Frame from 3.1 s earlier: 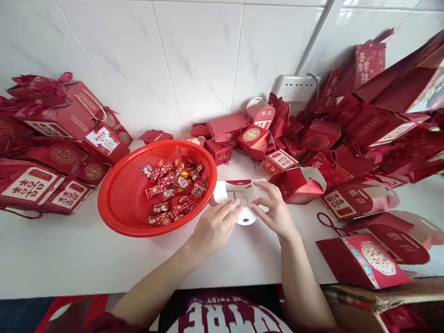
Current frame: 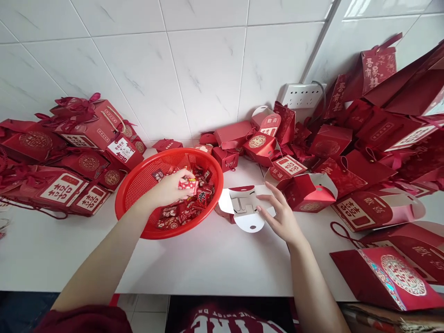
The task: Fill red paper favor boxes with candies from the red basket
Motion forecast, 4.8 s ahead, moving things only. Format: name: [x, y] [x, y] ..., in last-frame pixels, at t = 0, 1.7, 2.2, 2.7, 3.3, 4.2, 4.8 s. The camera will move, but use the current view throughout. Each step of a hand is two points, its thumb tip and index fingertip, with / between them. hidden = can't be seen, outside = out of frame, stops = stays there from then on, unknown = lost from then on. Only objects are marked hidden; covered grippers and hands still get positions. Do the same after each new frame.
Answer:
red and white wrapped candy: [187, 184] [243, 204] stops

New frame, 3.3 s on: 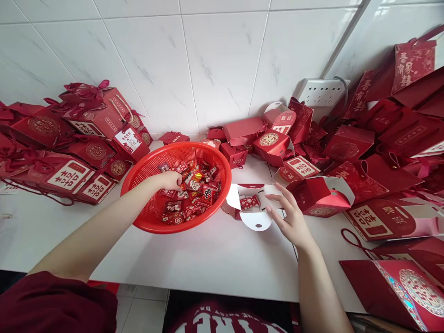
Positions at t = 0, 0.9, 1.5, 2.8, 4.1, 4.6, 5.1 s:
left hand: [185, 193]/[180, 187] [250, 204]/[265, 195] [203, 180]/[207, 169] unknown
right hand: [267, 208]/[266, 198] [268, 207]/[265, 197] [268, 207]/[265, 198] [268, 206]/[266, 198] [265, 215]/[263, 201] [266, 215]/[262, 216] [263, 213]/[259, 211]

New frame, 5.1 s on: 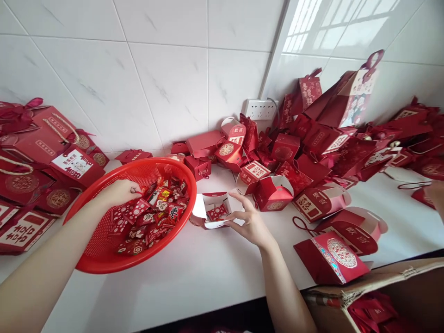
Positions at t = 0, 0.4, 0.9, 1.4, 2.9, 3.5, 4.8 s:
red favor box with rope handles: [215, 210] [214, 210] [216, 211] [218, 212] [219, 222] [220, 230] [216, 228]
small red wrapped candy: hidden [139, 190] [179, 204] hidden hidden hidden hidden
left hand: [141, 195]/[139, 196] [140, 185]/[140, 185] [174, 207]/[172, 207] [221, 226]/[226, 196] [218, 244]/[218, 217] [219, 253]/[218, 219] [215, 245]/[200, 206]
right hand: [227, 222]/[224, 220] [227, 221]/[224, 218] [228, 223]/[226, 218] [228, 223]/[226, 215] [231, 221]/[227, 212] [228, 215]/[225, 207] [219, 223]/[208, 212]

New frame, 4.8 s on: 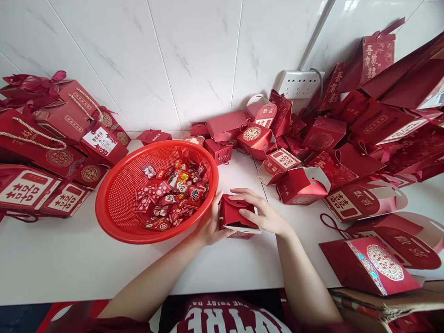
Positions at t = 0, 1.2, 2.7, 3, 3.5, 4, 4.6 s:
red favor box with rope handles: [238, 216] [239, 219] [258, 245] [260, 250] [225, 279] [101, 303] [12, 270]
left hand: [236, 233]/[220, 192] [226, 210]/[239, 202] [266, 284]/[259, 240] [267, 288]/[262, 247] [225, 332]/[227, 278] [102, 317]/[84, 301] [45, 263]/outside
right hand: [241, 211]/[229, 199] [244, 204]/[232, 192] [243, 223]/[239, 223] [245, 233]/[239, 224] [243, 216]/[243, 212] stops

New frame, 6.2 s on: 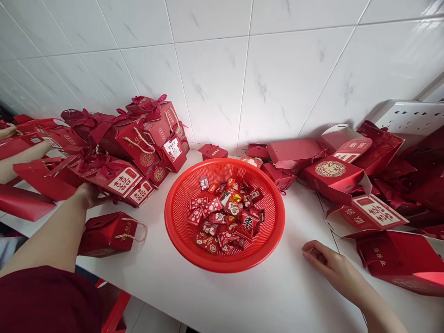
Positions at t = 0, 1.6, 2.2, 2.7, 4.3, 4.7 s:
red plastic candy basket: [225, 215] [267, 231] stops
small red square favor box: [213, 153] [213, 153] [213, 153] hidden [298, 143] [298, 143]
hexagonal red box with ribbon bow: [117, 179] hidden [152, 186] [152, 186] [160, 181] [181, 164]
hexagonal red box with ribbon bow: [139, 191] hidden [198, 172] [198, 172] [198, 172] [217, 157]
right hand: [305, 253]/[307, 257] [336, 277]/[314, 274] [343, 294]/[333, 273] [330, 257]/[324, 252] [325, 260]/[315, 257] [324, 259]/[315, 257]

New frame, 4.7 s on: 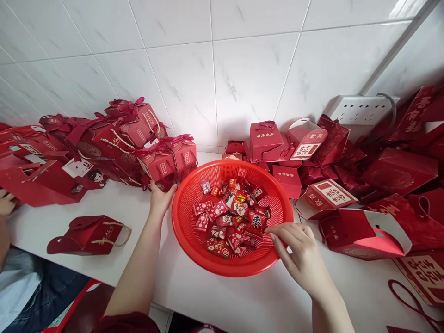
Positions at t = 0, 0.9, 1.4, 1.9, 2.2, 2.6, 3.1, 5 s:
hexagonal red box with ribbon bow: [158, 165] [152, 164] [149, 164] stops
hexagonal red box with ribbon bow: [183, 156] [183, 156] [183, 156] [180, 146] [173, 138] [174, 136] [172, 135] [172, 140]

